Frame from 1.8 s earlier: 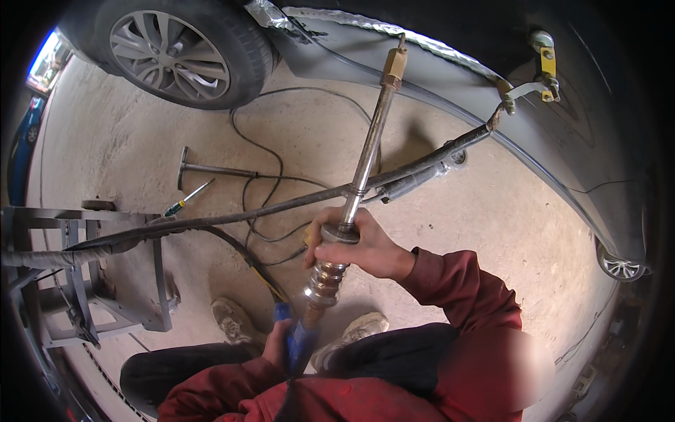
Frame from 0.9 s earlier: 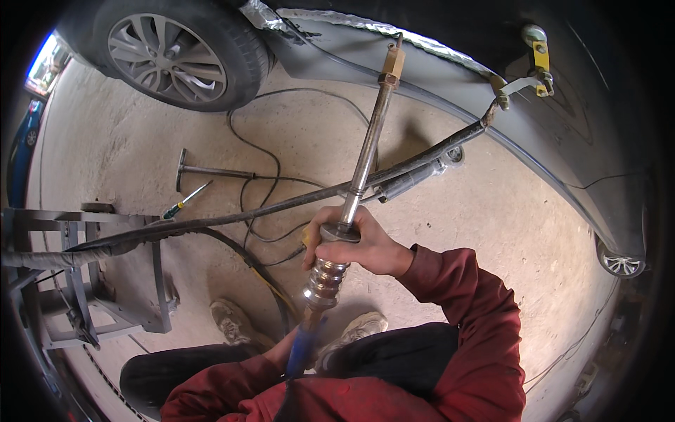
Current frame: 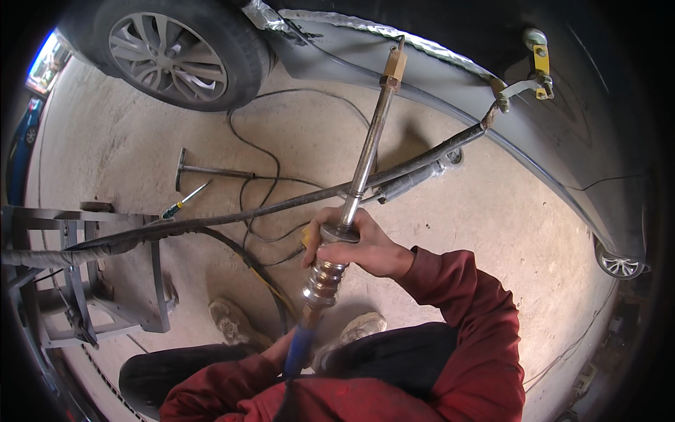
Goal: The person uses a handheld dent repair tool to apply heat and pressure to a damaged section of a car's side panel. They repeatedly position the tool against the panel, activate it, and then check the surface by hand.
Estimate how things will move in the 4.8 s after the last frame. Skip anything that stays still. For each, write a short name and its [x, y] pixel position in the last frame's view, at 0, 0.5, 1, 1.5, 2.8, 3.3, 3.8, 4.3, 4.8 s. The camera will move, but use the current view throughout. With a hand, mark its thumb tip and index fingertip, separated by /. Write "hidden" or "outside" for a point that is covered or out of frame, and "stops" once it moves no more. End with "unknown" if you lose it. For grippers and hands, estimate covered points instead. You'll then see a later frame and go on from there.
left hand: [307, 335]/[313, 341] [293, 317]/[306, 329] [296, 316]/[313, 322] [304, 319]/[316, 337] [300, 316]/[315, 337] [321, 331]/[333, 340] [318, 324]/[322, 344] [315, 322]/[320, 344] [318, 330]/[324, 339]
right hand: [317, 252]/[315, 239] [319, 251]/[317, 240] [320, 251]/[317, 240] [326, 252]/[326, 242] [329, 234]/[329, 222] [320, 255]/[318, 242] [322, 261]/[319, 247] [329, 257]/[327, 242] [334, 236]/[332, 222]

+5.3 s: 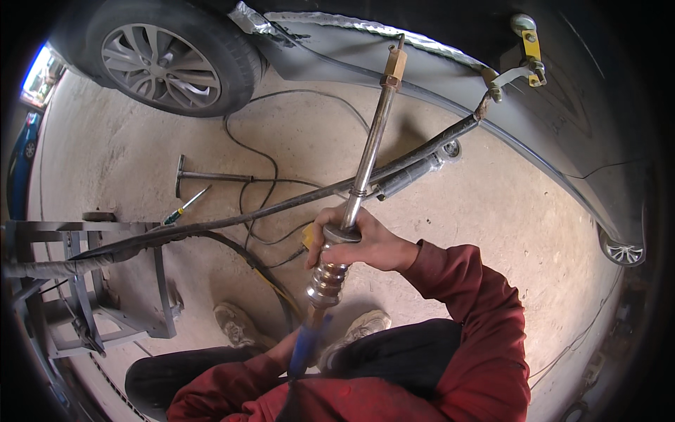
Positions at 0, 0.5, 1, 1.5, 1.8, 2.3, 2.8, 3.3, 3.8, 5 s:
left hand: [318, 323]/[330, 330] [327, 347]/[338, 350] [322, 325]/[323, 346] [320, 328]/[322, 350] [317, 321]/[319, 347] [300, 317]/[315, 321] [330, 335]/[329, 346] [328, 328]/[325, 346] [326, 329]/[323, 348] [282, 316]/[293, 324]
right hand: [322, 257]/[319, 242] [320, 263]/[316, 249] [325, 257]/[325, 244] [329, 250]/[327, 241] [326, 258]/[321, 243] [328, 256]/[325, 243] [329, 266]/[321, 245] [335, 257]/[330, 241] [342, 228]/[339, 215] [304, 241]/[311, 236]

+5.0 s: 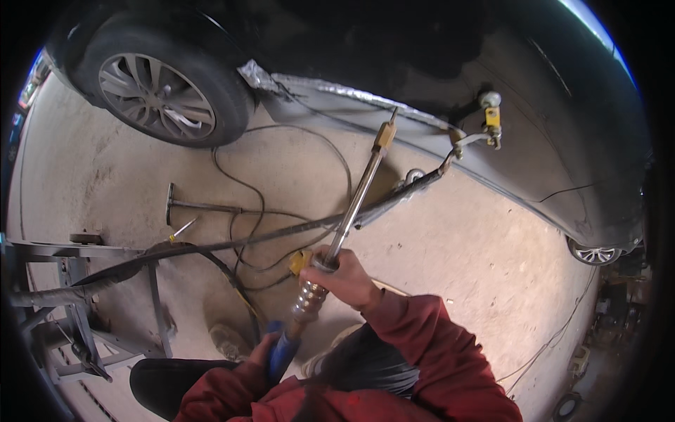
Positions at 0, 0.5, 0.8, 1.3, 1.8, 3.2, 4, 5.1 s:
slide hammer dent puller with blue grip: [337, 242] [342, 247] [347, 247] [347, 249] [348, 249] [343, 247] [350, 247] [349, 248]
left hand: [276, 333]/[286, 340] [288, 331]/[303, 348] [296, 331]/[309, 349] [304, 343]/[310, 352] [304, 346]/[310, 352] [315, 344]/[320, 350] [304, 345]/[313, 350] [284, 326]/[302, 330]
right hand: [303, 272]/[307, 267] [313, 281]/[318, 276] [317, 277]/[324, 272] [317, 277]/[324, 272] [319, 279]/[324, 270] [316, 277]/[320, 273] [322, 275]/[326, 269] [323, 271]/[326, 266]

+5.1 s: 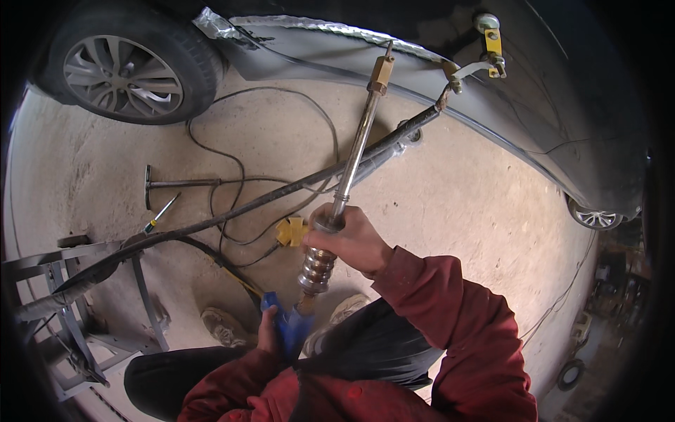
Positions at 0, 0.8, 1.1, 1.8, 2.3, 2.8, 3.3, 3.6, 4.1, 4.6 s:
left hand: [276, 304]/[296, 306] [305, 320]/[309, 333] [305, 323]/[310, 334] [301, 314]/[311, 329] [285, 306]/[299, 310] [288, 301]/[304, 311] [301, 308]/[316, 319] [298, 308]/[315, 321] [295, 304]/[315, 317] [312, 321]/[322, 323]

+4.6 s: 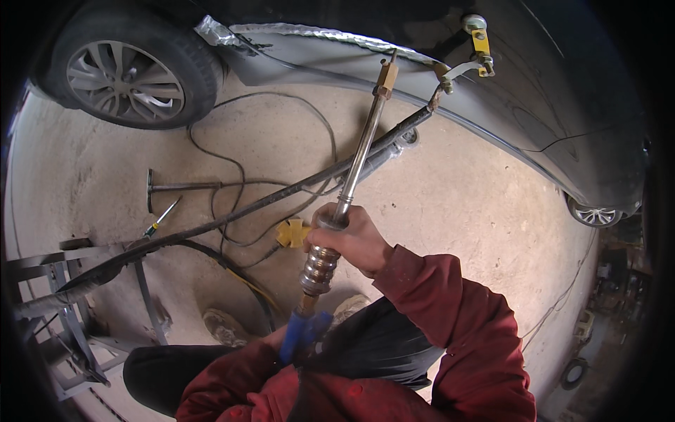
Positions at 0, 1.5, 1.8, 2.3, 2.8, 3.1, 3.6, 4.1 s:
left hand: [313, 322]/[322, 323] [310, 327]/[313, 335] [310, 324]/[313, 333] [307, 318]/[311, 328] [284, 305]/[299, 310] [316, 327]/[325, 327] [312, 323]/[317, 331] [314, 327]/[316, 335]
right hand: [312, 234]/[315, 229] [317, 233]/[321, 228] [319, 232]/[322, 224] [323, 221]/[328, 216] [319, 234]/[321, 231] [315, 243]/[318, 240] [321, 234]/[325, 232] [328, 225]/[330, 224]

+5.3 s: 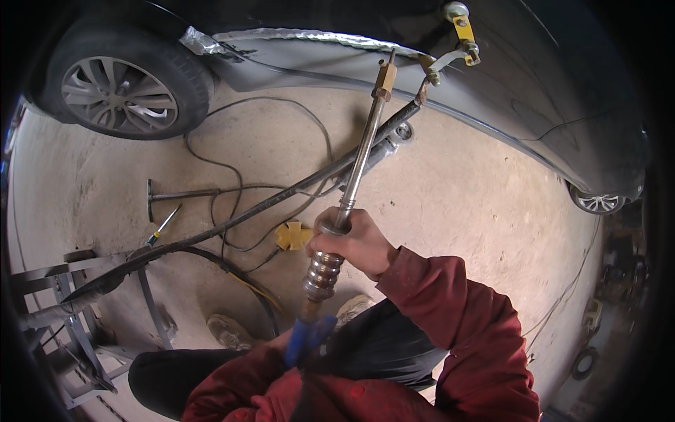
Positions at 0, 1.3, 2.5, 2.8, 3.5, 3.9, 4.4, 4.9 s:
left hand: [323, 333]/[331, 333] [313, 320]/[323, 330] [316, 321]/[329, 329] [318, 323]/[327, 329] [320, 329]/[328, 334] [319, 327]/[326, 331] [283, 306]/[300, 310] [308, 327]/[315, 327]
right hand: [316, 241]/[318, 234] [325, 220]/[328, 216] [323, 239]/[325, 233] [326, 239]/[328, 230] [331, 231]/[331, 224] [329, 231]/[332, 227] [327, 231]/[330, 230] [303, 244]/[311, 275]

